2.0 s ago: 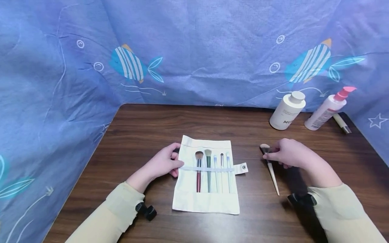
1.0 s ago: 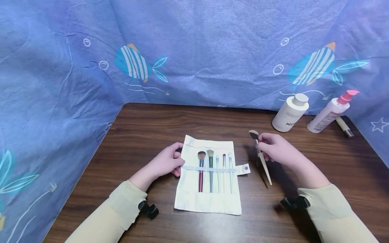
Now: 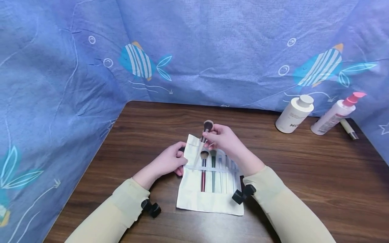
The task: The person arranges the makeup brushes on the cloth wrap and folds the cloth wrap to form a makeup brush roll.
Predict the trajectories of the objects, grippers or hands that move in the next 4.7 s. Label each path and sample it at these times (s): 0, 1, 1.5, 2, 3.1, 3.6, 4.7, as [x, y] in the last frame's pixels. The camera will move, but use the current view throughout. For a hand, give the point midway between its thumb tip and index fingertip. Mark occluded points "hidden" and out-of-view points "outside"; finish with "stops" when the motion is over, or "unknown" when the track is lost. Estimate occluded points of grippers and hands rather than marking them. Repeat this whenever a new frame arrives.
white-handled makeup brush: [201, 144] [192, 167] [193, 170] [197, 171] stops
white cloth brush wrap: [211, 175] [211, 176] [211, 176] [211, 176] [214, 175] [218, 172] [218, 171]
right hand: [204, 135] [198, 151] [198, 157] [208, 150] [249, 166] [248, 157] [255, 175]

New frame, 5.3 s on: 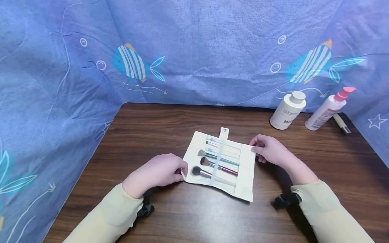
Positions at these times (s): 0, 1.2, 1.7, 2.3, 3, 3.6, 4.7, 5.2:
white cloth brush wrap: [221, 165] [217, 160] [215, 159] [214, 158] [214, 158] [214, 158] [215, 162] [215, 164]
left hand: [182, 179] [189, 166] [187, 157] [198, 164] unknown
right hand: [253, 148] [241, 180] [245, 166] [237, 162] [233, 165] [233, 170] [235, 163] [236, 159]

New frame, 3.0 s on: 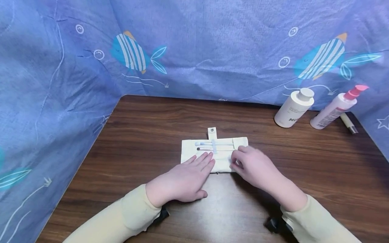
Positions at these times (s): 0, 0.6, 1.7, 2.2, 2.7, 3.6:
right hand: [235, 164] [235, 168] [237, 162] [238, 157] [234, 154] [215, 153]

